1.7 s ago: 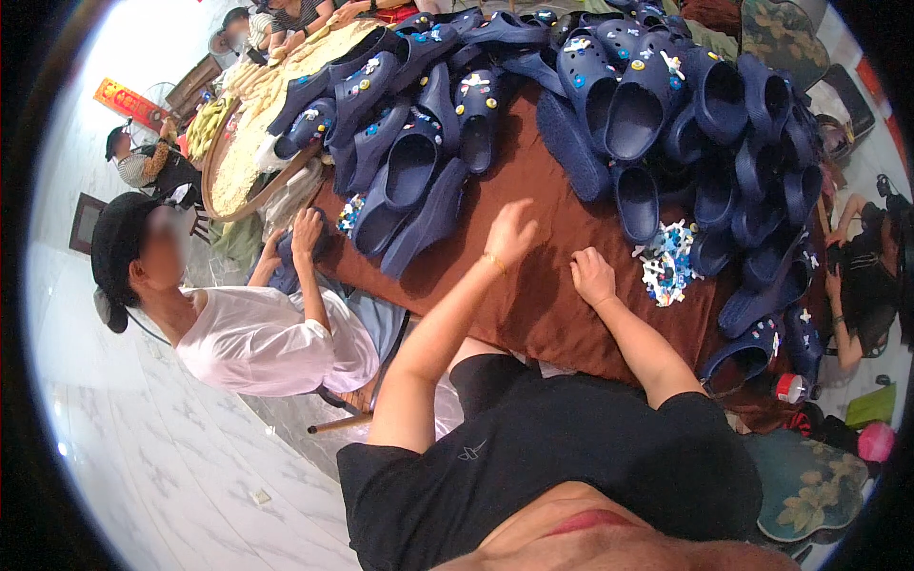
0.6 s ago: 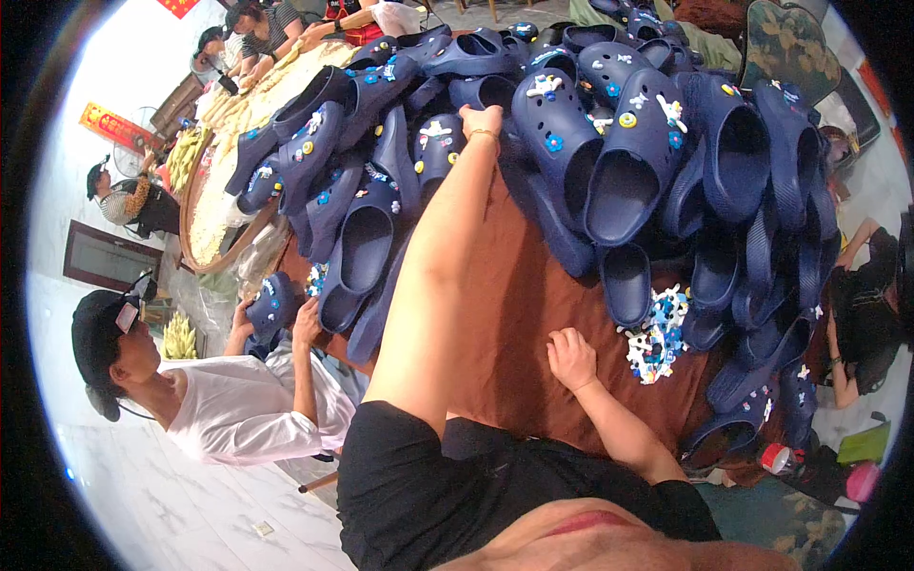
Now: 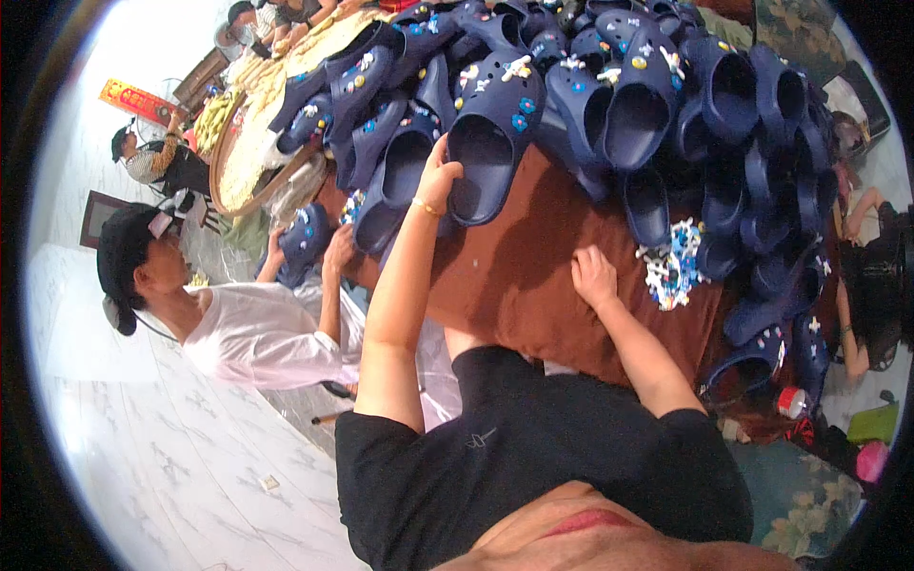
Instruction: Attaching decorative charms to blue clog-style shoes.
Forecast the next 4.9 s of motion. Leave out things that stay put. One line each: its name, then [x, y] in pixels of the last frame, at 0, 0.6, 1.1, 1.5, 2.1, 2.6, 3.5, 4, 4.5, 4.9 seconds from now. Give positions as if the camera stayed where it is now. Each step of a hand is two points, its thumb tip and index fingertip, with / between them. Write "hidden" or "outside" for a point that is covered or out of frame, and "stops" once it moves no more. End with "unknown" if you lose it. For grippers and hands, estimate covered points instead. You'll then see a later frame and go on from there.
navy clog with blue flower charms: [490, 136] [513, 274] [523, 265] [524, 277] [527, 280] [528, 278] stops
blue flower charm: [527, 106] [539, 255] [547, 250] [550, 275] stops
white and yellow figure charm: [516, 67] [535, 222] [536, 218] [550, 239] stops
left hand: [462, 173]/[465, 133] [484, 295]/[479, 275] [534, 301]/[532, 292] [526, 312]/[525, 307] [533, 310]/[529, 305] [532, 309]/[530, 301] stops
right hand: [576, 265]/[581, 257] [617, 268]/[615, 261] [659, 254]/[665, 251] [637, 256]/[638, 250] [615, 289]/[617, 284] stops

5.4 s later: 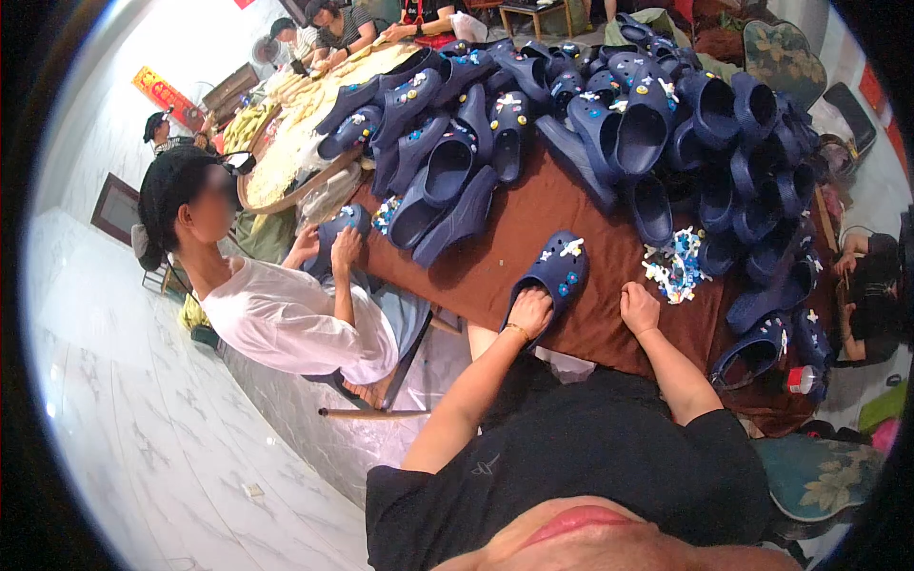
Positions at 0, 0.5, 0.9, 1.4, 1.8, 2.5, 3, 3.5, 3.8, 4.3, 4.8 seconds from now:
navy clog with blue flower charms: [550, 281] [527, 265] [528, 273] [524, 276] [524, 270] [510, 261] stops
navy clog with yellow charms: [508, 136] [508, 136] [508, 136] [505, 138] [519, 136] [588, 284] [584, 272] [581, 273] [577, 276] [587, 272] [583, 278]
white cross-shaped charm: [510, 101] [510, 101] [510, 101] [505, 105] [510, 95] [601, 241] [596, 239] [590, 246] [586, 251] hidden hidden
round yellow smiley charm: [494, 124] [494, 124] [494, 124] [490, 128] [497, 122] [577, 263] [568, 261] [569, 266] [564, 268] [571, 265] [572, 268]
blue flower charm: [573, 278] [547, 263] [552, 270] [548, 270] [545, 263] [536, 247] stops
white and yellow figure charm: [573, 247] [545, 234] [547, 240] [542, 241] [541, 235] [537, 219] stops
left hand: [550, 312]/[548, 306] [528, 297]/[524, 290] [535, 303]/[529, 300] [533, 303]/[527, 302] [531, 296]/[524, 292] [543, 308]/[550, 292] [587, 302]/[591, 291] [588, 306]/[591, 294] [582, 306]/[586, 294] [588, 305]/[591, 294] [591, 309]/[590, 304]
right hand: [626, 295]/[628, 292] [581, 225]/[585, 224] [530, 189]/[544, 174] [514, 177]/[528, 178] [533, 171]/[545, 171] [592, 322]/[599, 328] [595, 258]/[604, 259] [587, 242]/[589, 238] [584, 257]/[590, 247] [633, 256]/[638, 242] [579, 243]/[582, 238]

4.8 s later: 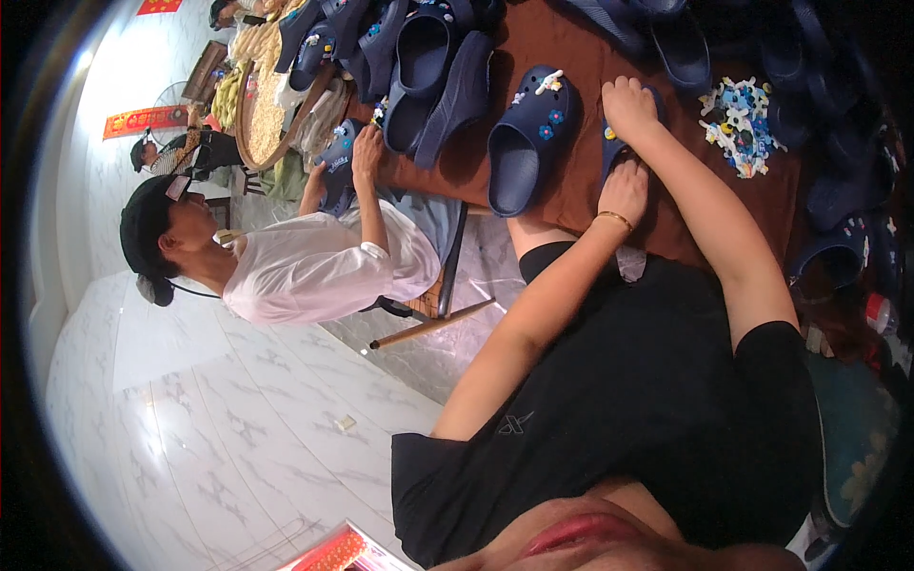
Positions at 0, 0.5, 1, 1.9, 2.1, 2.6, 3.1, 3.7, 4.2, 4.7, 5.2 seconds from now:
navy clog with blue flower charms: [531, 138] [531, 138] [531, 138] [531, 138] [531, 138] [531, 138] [531, 138] [531, 138] [531, 138] [504, 121] [582, 146]
navy clog with yellow charms: [626, 146] [626, 146] [628, 139] [627, 142] [625, 133] [591, 72] [618, 135] [630, 133] [609, 154] [594, 154] [519, 113]
round yellow smiley charm: [610, 133] [613, 137] [608, 129] [615, 130] [604, 127] [565, 66] [594, 118] hidden hidden hidden hidden
blue flower charm: [556, 117] [556, 117] [556, 117] [556, 117] [556, 117] [556, 117] [556, 117] [556, 117] [556, 117] [534, 107] [620, 137]
white and yellow figure charm: [550, 81] [550, 81] [550, 81] [550, 81] [550, 81] [550, 81] [550, 81] [550, 81] [550, 81] [526, 65] [616, 92]
left hand: [641, 182]/[640, 175] [645, 180]/[641, 182] [640, 173]/[641, 161] [647, 179]/[647, 177] [635, 171]/[639, 149] [603, 107]/[603, 70] [607, 177]/[603, 156] [602, 170]/[596, 161] [585, 169]/[574, 143] [524, 126]/[517, 138] [604, 162]/[594, 161]
right hand: [613, 102]/[615, 95] [616, 106]/[615, 101] [653, 94]/[656, 90] [638, 113]/[641, 111] [673, 126]/[679, 125] [759, 148]/[759, 138] [701, 119]/[695, 110] [587, 123]/[592, 124] [732, 111]/[734, 106] [594, 179]/[629, 146] [662, 118]/[656, 101]

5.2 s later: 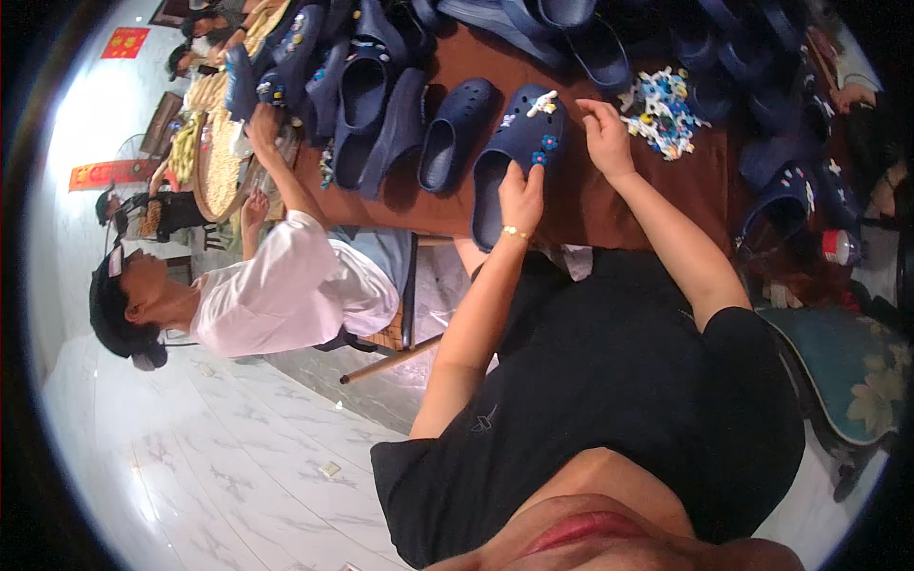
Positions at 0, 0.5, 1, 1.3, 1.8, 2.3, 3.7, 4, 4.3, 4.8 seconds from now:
navy clog with blue flower charms: [517, 157] [545, 162] [547, 162] [542, 163] [543, 157] [539, 178] [547, 186] [550, 180] [553, 161] [553, 158]
blue flower charm: [550, 143] [579, 158] hidden hidden hidden hidden hidden hidden hidden hidden
white and yellow figure charm: [543, 103] [575, 117] [570, 116] [566, 124] hidden hidden hidden hidden hidden hidden
left hand: [539, 169]/[530, 170] [559, 166]/[562, 166] [555, 164]/[561, 169] [553, 166]/[561, 175] [555, 166]/[561, 174] [564, 165]/[571, 175] [548, 161]/[556, 150] [553, 152]/[557, 139] [554, 144]/[563, 138] [567, 123]/[575, 119]
right hand: [589, 120]/[582, 106] [582, 163]/[583, 155] [593, 120]/[592, 105] [574, 123]/[572, 113] [597, 113]/[591, 98] [553, 131]/[547, 129] [544, 142]/[558, 142] [552, 140]/[565, 128] [581, 118]/[594, 115] [638, 130]/[646, 112]

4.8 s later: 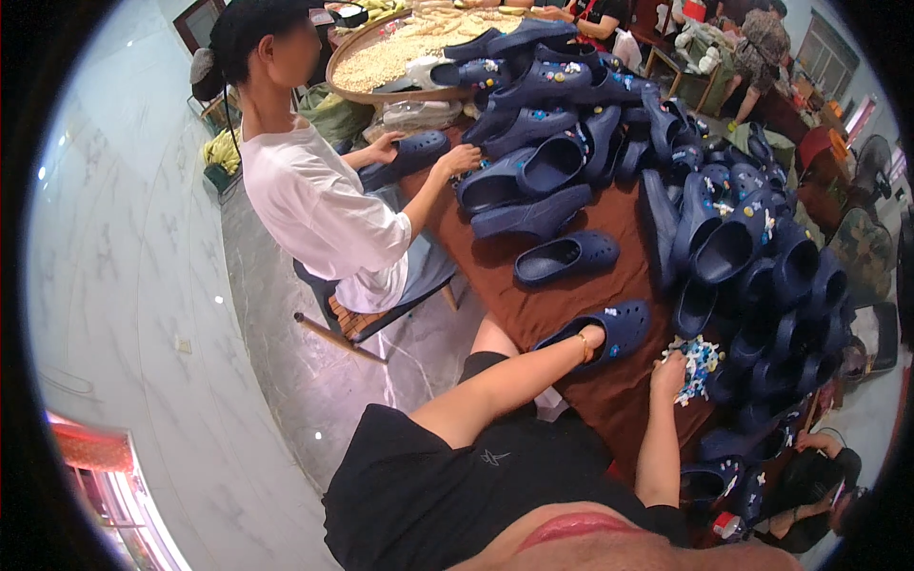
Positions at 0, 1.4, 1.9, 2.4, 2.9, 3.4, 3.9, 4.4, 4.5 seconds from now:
navy clog with blue flower charms: [600, 334] [601, 335] [596, 335] [600, 332] [597, 339] [592, 333] [587, 335] [611, 261] [632, 219]
navy clog with yellow charms: [566, 258] [566, 258] [566, 258] [566, 258] [566, 258] [566, 258] [574, 261] [580, 252] [588, 265]
white and yellow figure charm: hidden [645, 323] [636, 322] [640, 316] [636, 326] [633, 317] [633, 324] [640, 226] [643, 200]
left hand: [631, 323]/[636, 324] [617, 329]/[620, 336] [619, 315]/[620, 309] [610, 319]/[615, 319] [597, 345]/[606, 340] [552, 326]/[559, 316] [573, 281]/[568, 259] [557, 293]/[553, 283] [571, 309]/[569, 298]
right hand: [661, 364]/[676, 357] [649, 332]/[652, 328] [637, 336]/[638, 327] [637, 335]/[642, 321] [615, 376]/[619, 369] [581, 359]/[598, 369] [575, 357]/[597, 364] [616, 286]/[627, 276] [624, 280]/[631, 269]

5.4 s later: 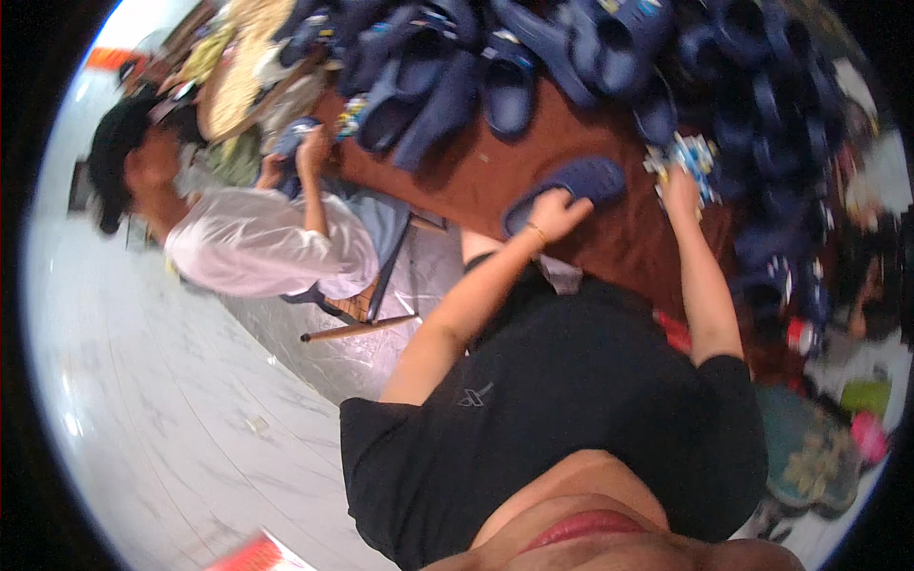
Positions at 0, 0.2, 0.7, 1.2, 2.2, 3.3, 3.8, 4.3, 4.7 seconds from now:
yellow oval charm: hidden [660, 175] [609, 180] [608, 179] [606, 175] [618, 174] [603, 173] [619, 174] [610, 170]
right hand: [666, 177]/[673, 176] [660, 177]/[663, 174] [612, 181]/[617, 180] [606, 178]/[609, 175] [611, 179]/[627, 181] [621, 168]/[618, 170] [611, 169]/[609, 160] [618, 173]/[623, 170] [610, 172]/[617, 168]

